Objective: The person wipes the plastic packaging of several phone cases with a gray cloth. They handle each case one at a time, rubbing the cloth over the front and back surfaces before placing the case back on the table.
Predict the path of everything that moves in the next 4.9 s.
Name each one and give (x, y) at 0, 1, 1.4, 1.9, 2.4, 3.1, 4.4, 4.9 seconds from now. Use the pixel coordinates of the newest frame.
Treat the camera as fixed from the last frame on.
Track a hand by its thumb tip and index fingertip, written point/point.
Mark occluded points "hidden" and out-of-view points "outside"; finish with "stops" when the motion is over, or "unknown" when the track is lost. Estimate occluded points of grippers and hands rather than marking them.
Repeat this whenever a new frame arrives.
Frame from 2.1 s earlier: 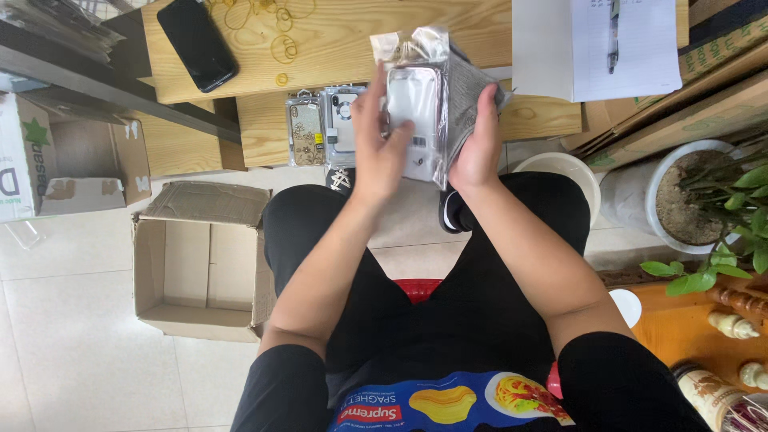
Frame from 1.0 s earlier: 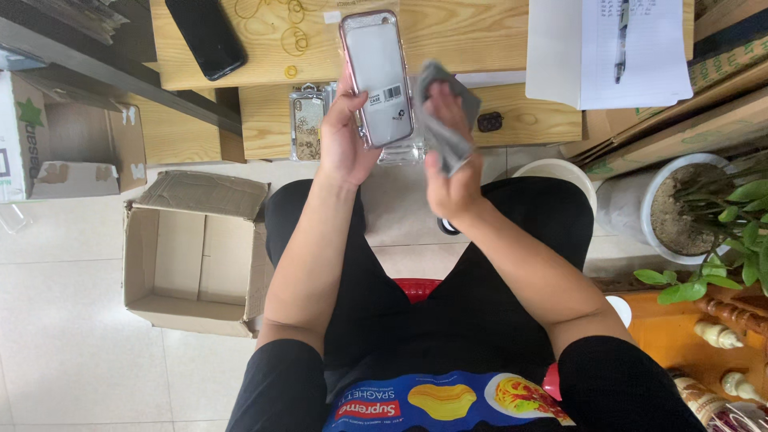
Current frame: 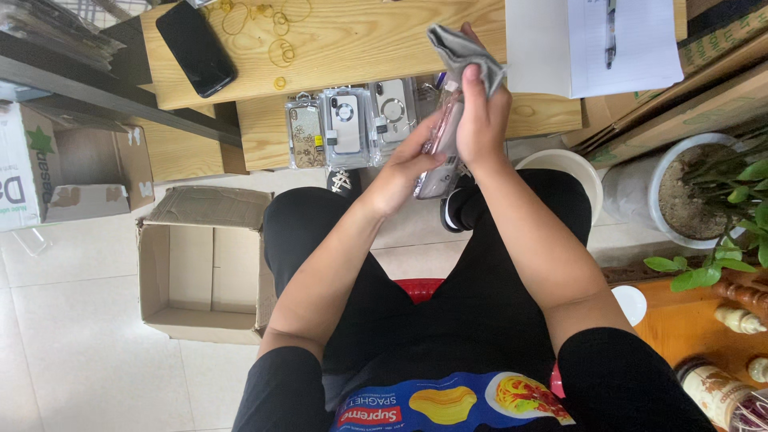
pink floral phone case in clear plastic bag: (442, 144) (405, 107) (406, 105) (405, 124) (409, 146) (399, 161) (406, 138) (408, 173)
gray cloth: (464, 58) (436, 87) (461, 78) (407, 99) (420, 104) (412, 128) (433, 92) (408, 129)
left hand: (445, 162)/(451, 115) (387, 116)/(397, 80) (382, 109)/(394, 75) (388, 127)/(425, 106) (408, 149)/(416, 121) (400, 156)/(409, 161) (420, 162)/(413, 96) (414, 160)/(424, 137)
right hand: (472, 72)/(462, 43) (426, 113)/(432, 64) (451, 109)/(450, 63) (404, 128)/(400, 79) (426, 127)/(402, 97) (401, 161)/(378, 124) (432, 109)/(427, 69) (396, 167)/(371, 132)

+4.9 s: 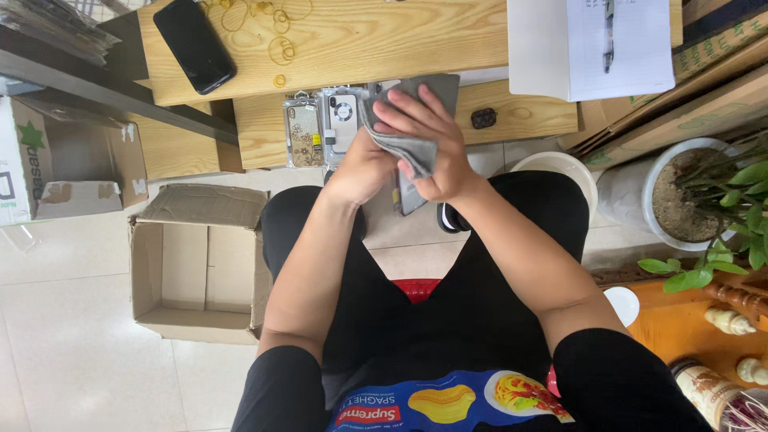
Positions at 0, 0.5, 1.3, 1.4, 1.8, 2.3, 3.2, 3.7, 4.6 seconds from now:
pink floral phone case in clear plastic bag: (408, 174) (401, 183) (392, 143) (396, 149) (405, 163) (415, 158) (371, 123) (358, 118) (367, 97)
gray cloth: (410, 130) (403, 142) (459, 101) (403, 128) (412, 106) (451, 97) (449, 104) (403, 131) (416, 132)
left hand: (415, 161)/(424, 138) (410, 171)/(415, 132) (388, 143)/(381, 75) (401, 143)/(396, 82) (416, 153)/(414, 92) (410, 162)/(414, 91) (332, 90)/(344, 73) (321, 86)/(343, 77) (334, 87)/(380, 73)
right hand: (398, 168)/(373, 132) (392, 186)/(363, 150) (464, 117)/(439, 89) (413, 162)/(385, 123) (411, 128)/(408, 84) (470, 77)/(459, 88) (469, 113)/(455, 117) (394, 159)/(390, 119) (396, 177)/(387, 132)

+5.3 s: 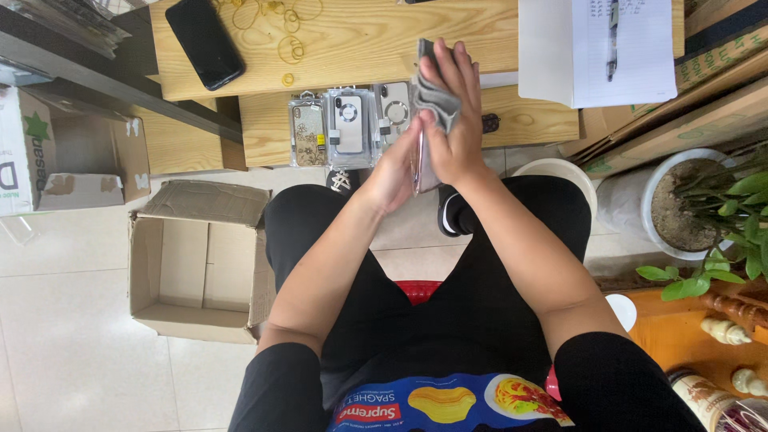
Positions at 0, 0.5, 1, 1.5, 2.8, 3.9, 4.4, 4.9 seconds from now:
pink floral phone case in clear plastic bag: (422, 144) (373, 94) (405, 96) (430, 130) (422, 123) (422, 130) (396, 103) (428, 151)
gray cloth: (434, 94) (411, 142) (411, 122) (467, 81) (465, 90) (468, 78) (394, 139) (450, 88)
left hand: (419, 124)/(450, 111) (356, 95)/(380, 82) (377, 106)/(412, 84) (417, 126)/(426, 88) (410, 120)/(415, 78) (400, 121)/(417, 84) (375, 104)/(394, 71) (430, 122)/(437, 94)
right hand: (428, 112)/(427, 66) (400, 179)/(394, 135) (409, 155)/(395, 104) (477, 95)/(465, 53) (479, 106)/(460, 85) (488, 88)/(469, 66) (389, 172)/(376, 128) (458, 101)/(443, 77)

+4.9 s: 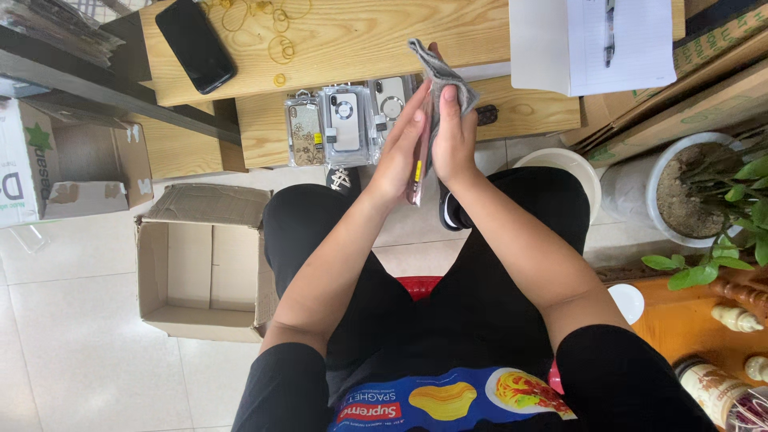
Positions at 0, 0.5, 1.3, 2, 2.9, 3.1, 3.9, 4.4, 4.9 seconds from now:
pink floral phone case in clear plastic bag: (422, 146) (365, 117) (407, 142) (341, 91) (394, 148) (367, 100) (405, 132) (393, 144) (400, 141)
gray cloth: (442, 82) (409, 137) (422, 118) (383, 162) (402, 115) (380, 135) (453, 81) (407, 103) (430, 83)
left hand: (422, 117)/(430, 88) (337, 76)/(333, 54) (394, 111)/(379, 72) (328, 84)/(302, 56) (371, 107)/(401, 80) (319, 88)/(368, 61) (399, 117)/(409, 99) (400, 134)/(408, 127) (403, 133)/(410, 102)
right hand: (450, 94)/(435, 71) (417, 154)/(387, 134) (437, 133)/(420, 100) (396, 182)/(366, 137) (403, 154)/(386, 103) (371, 183)/(353, 137) (449, 102)/(447, 66) (407, 136)/(392, 93) (427, 101)/(420, 69)

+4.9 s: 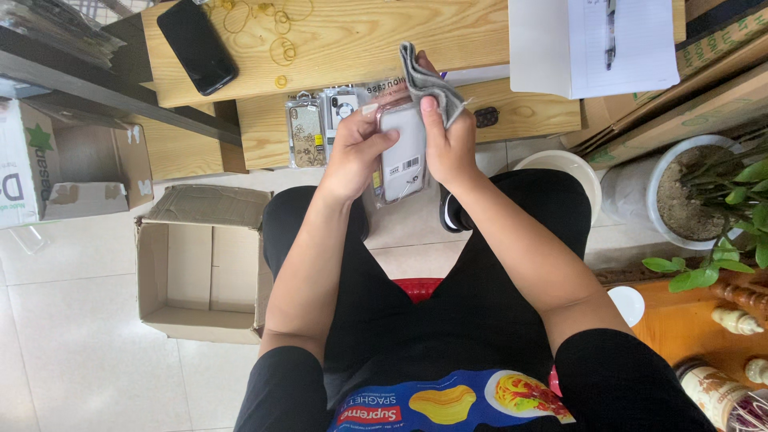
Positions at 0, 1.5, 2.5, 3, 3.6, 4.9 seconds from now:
pink floral phone case in clear plastic bag: (400, 144) (397, 129) (398, 154) (381, 122) (383, 125) (401, 145)
gray cloth: (430, 86) (426, 94) (413, 108) (444, 99) (415, 112) (416, 87)
left hand: (403, 136)/(410, 105) (388, 109)/(400, 86) (414, 141)/(421, 128) (356, 96)/(365, 74) (363, 95)/(371, 103) (391, 115)/(426, 108)
right hand: (427, 104)/(420, 72) (418, 116)/(417, 74) (407, 135)/(391, 106) (463, 95)/(454, 109) (410, 140)/(404, 100) (392, 137)/(384, 85)

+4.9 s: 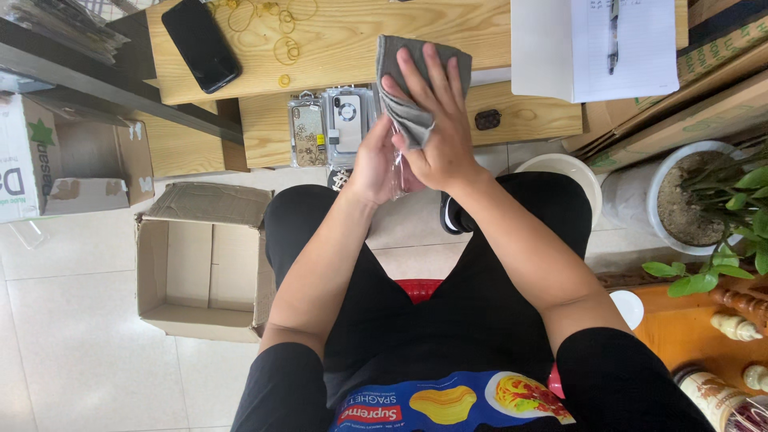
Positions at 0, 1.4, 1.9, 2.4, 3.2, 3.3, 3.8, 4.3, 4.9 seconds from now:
pink floral phone case in clear plastic bag: (402, 144) (354, 66) (376, 79) (324, 57) (389, 29) (394, 25) (395, 23) (403, 29) (403, 29)
gray cloth: (418, 86) (430, 125) (445, 100) (400, 158) (492, 74) (495, 73) (509, 73) (519, 75) (511, 78)
left hand: (392, 114)/(427, 107) (372, 98)/(364, 132) (392, 110)/(404, 114) (337, 81)/(350, 84) (363, 44)/(342, 15) (369, 36)/(347, 10) (408, 79)/(392, 52) (428, 152)/(424, 164) (434, 135)/(445, 149)
right hand: (394, 136)/(386, 84) (428, 134)/(423, 87) (444, 118)/(447, 66) (418, 128)/(398, 125) (542, 47)/(516, 50) (549, 46)/(523, 50) (568, 46)/(544, 32) (582, 54)/(546, 42) (568, 54)/(531, 46)

